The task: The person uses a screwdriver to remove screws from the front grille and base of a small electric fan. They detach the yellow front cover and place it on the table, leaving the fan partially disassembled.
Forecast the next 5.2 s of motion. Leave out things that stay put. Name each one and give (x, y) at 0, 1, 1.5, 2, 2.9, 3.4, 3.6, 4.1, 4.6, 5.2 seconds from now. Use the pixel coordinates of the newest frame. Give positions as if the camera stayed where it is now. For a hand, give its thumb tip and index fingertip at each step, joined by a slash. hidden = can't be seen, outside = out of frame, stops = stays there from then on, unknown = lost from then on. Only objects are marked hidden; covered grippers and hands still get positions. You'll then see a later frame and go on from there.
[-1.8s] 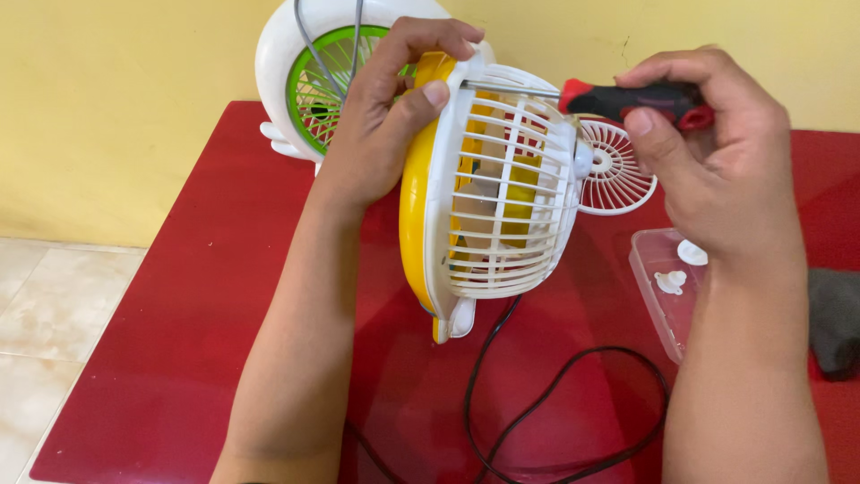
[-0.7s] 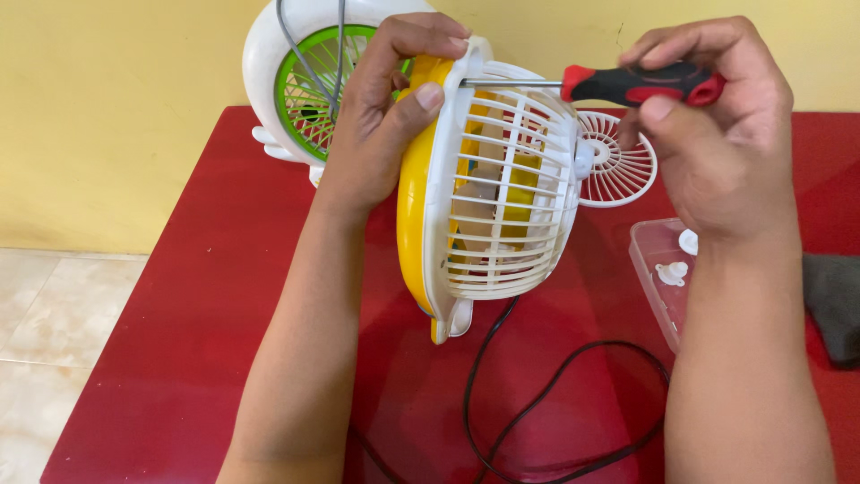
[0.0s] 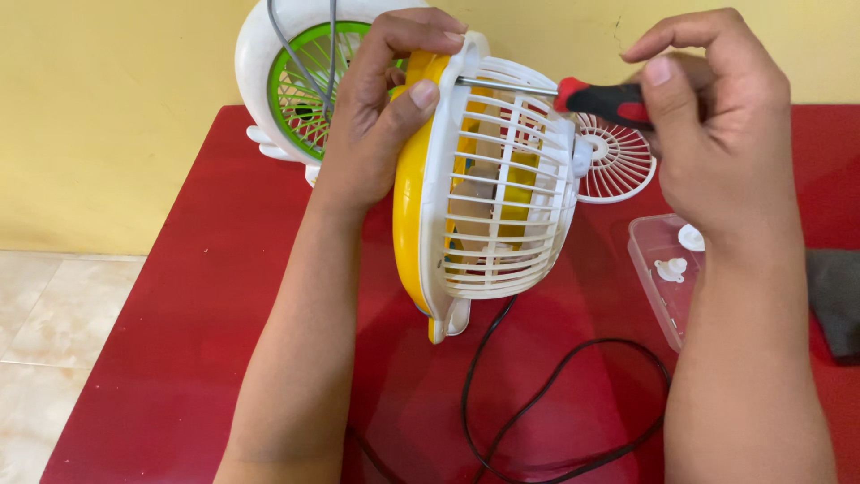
red and black screwdriver: (605, 101) (602, 90) (604, 92) (603, 93) (606, 89) (605, 91) (601, 81) (608, 83) (604, 82) (598, 79)
right hand: (624, 99)/(644, 71) (618, 76)/(636, 79) (627, 66)/(636, 79) (631, 72)/(642, 82) (647, 67)/(662, 68) (607, 97)/(644, 67) (632, 86)/(657, 61) (657, 60)/(656, 51) (661, 77)/(659, 62) (642, 79)/(659, 39)

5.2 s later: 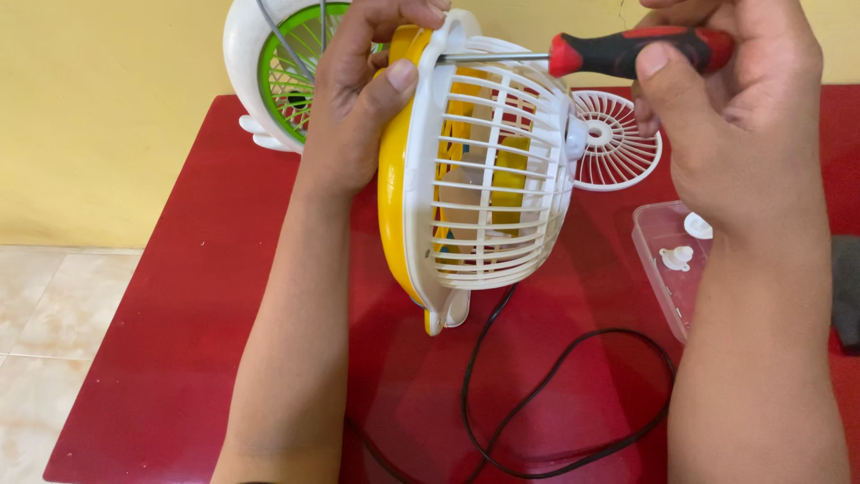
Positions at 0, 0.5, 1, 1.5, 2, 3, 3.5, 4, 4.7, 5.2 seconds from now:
yellow and white electric fan: (466, 167) (465, 166) (450, 161) (448, 162) (446, 163) (481, 168) (482, 171) (487, 182) (477, 188) (472, 195)
red and black screwdriver: (602, 55) (604, 45) (575, 46) (569, 60) (569, 95) (680, 11) (670, 7) (741, 82) (576, 136) (586, 140)
left hand: (413, 72)/(426, 37) (407, 73)/(420, 37) (374, 68)/(389, 23) (370, 72)/(391, 20) (369, 71)/(389, 19) (438, 87)/(444, 36) (448, 94)/(458, 35) (471, 116)/(463, 51) (452, 118)/(441, 56) (451, 131)/(461, 52)
right hand: (649, 54)/(668, 9) (648, 44)/(672, 1) (646, 38)/(645, 12) (581, 85)/(628, 6) (607, 77)/(622, 56) (658, 52)/(655, 41) (635, 76)/(644, 38) (619, 83)/(612, 21) (527, 127)/(516, 94) (529, 133)/(537, 112)

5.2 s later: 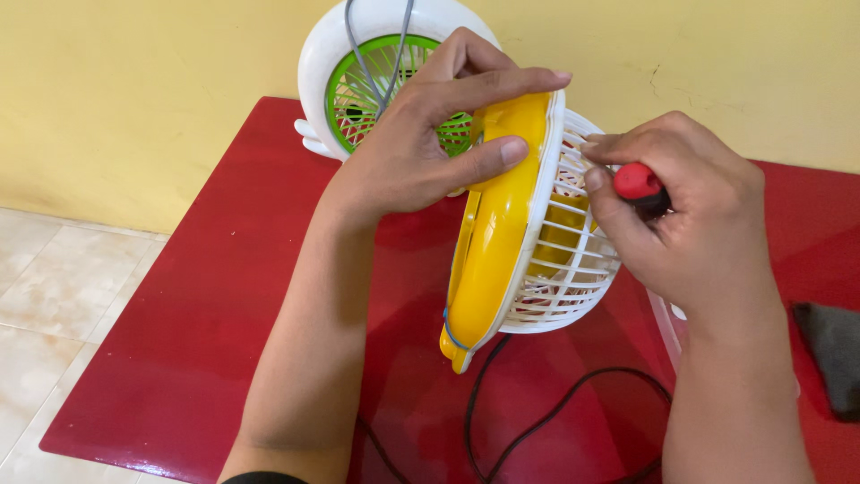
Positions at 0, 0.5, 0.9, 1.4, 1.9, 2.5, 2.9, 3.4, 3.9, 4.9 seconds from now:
yellow and white electric fan: (531, 218) (532, 221) (538, 219) (538, 217) (535, 202) (530, 207) (526, 207) (520, 209) (512, 212) (511, 208)
red and black screwdriver: (641, 187) (641, 187) (816, 183) (735, 292) (705, 335) (661, 331) (631, 318) (629, 328) (627, 317) (620, 311)
left hand: (523, 159)/(544, 94) (529, 159)/(535, 113) (527, 153)/(542, 102) (492, 158)/(482, 82) (499, 320)/(465, 239) (499, 340)/(478, 260) (493, 341)/(476, 268) (487, 338)/(473, 270) (490, 345)/(474, 274) (496, 346)/(474, 275)
right hand: (590, 173)/(602, 156) (590, 173)/(604, 158) (652, 187)/(686, 160) (811, 310)/(788, 289) (796, 339)/(777, 331) (728, 325)/(711, 321) (689, 298)/(648, 311) (681, 349)/(655, 311) (664, 334)/(651, 305) (656, 313)/(654, 286)

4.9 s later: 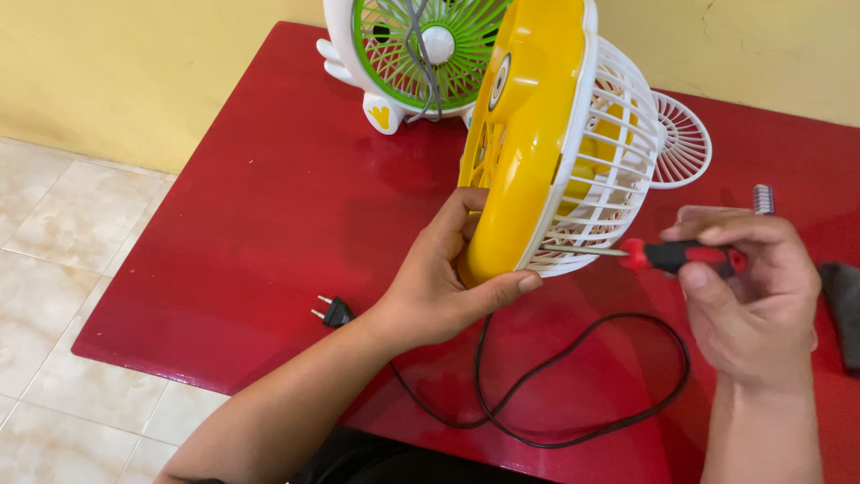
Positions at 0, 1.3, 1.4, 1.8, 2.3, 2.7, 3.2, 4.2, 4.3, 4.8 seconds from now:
yellow and white electric fan: (559, 141) (546, 153) (544, 155) (542, 158) (539, 159) (535, 156) (540, 160) (541, 170) (542, 169) (547, 161)
red and black screwdriver: (658, 255) (656, 270) (654, 266) (653, 266) (654, 271) (666, 267) (757, 259) (620, 332) (625, 332) (753, 306)
left hand: (532, 279)/(513, 212) (538, 300)/(519, 214) (537, 302)/(522, 212) (519, 288)/(517, 206) (500, 276)/(517, 203) (497, 271)/(519, 204) (494, 268)/(511, 196) (516, 283)/(509, 194) (516, 282)/(511, 194) (505, 272)/(515, 200)
right hand: (698, 256)/(697, 232) (710, 268)/(688, 253) (701, 269)/(689, 255) (676, 275)/(693, 258) (676, 291)/(698, 265) (689, 285)/(716, 264) (789, 283)/(819, 255) (598, 349)/(616, 327) (604, 346)/(621, 327) (719, 314)/(748, 312)

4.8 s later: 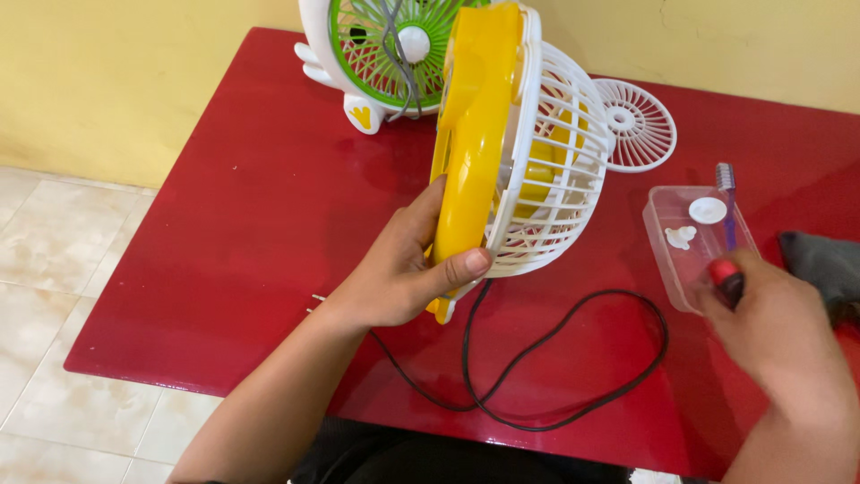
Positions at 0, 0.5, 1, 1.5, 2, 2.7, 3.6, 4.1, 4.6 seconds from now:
yellow and white electric fan: (519, 151) (516, 152) (510, 168) (505, 168) (501, 160) (510, 150) (608, 130) (590, 126) (509, 193)
red and black screwdriver: (726, 278) (754, 218) (692, 104) (621, 125) (638, 99) (670, 93) (732, 78) (760, 71) (629, 116)
left hand: (486, 261)/(492, 191) (488, 249)/(480, 186) (507, 76)/(536, 47) (519, 75)/(528, 43) (497, 58)/(484, 44) (478, 61)/(476, 39) (429, 209)/(438, 204) (431, 198)/(434, 195) (537, 90)/(524, 62)
right hand: (695, 289)/(721, 284) (713, 208)/(741, 200) (612, 91)/(619, 57) (561, 86)/(561, 71) (561, 74)/(571, 57) (574, 103)/(606, 41) (730, 51)/(729, 33) (705, 46)/(720, 16) (537, 118)/(574, 46)

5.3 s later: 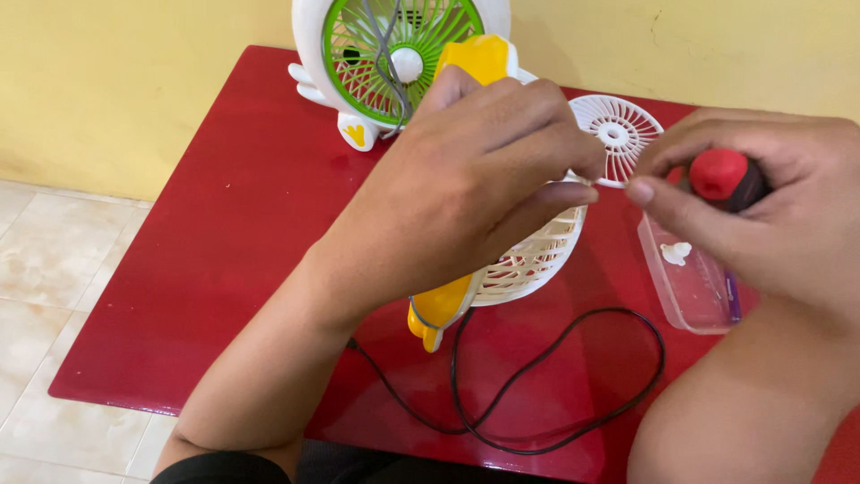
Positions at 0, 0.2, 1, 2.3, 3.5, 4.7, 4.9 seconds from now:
yellow and white electric fan: (490, 249) (507, 225) (500, 182) (503, 181) (508, 168) stops
red and black screwdriver: (723, 179) (781, 161) (781, 167) (546, 304) (554, 316) (537, 323) (544, 314)
left hand: (589, 207)/(588, 173) (579, 211)/(583, 166) (431, 305)/(414, 235) (426, 337)/(407, 263) (443, 333)/(428, 318) (439, 329)/(429, 308) (440, 331)/(428, 309)
right hand: (655, 185)/(663, 175) (721, 186)/(735, 183) (694, 165)/(696, 158) (564, 285)/(571, 285) (581, 298)/(590, 299) (550, 335)/(554, 316) (564, 316)/(561, 306)

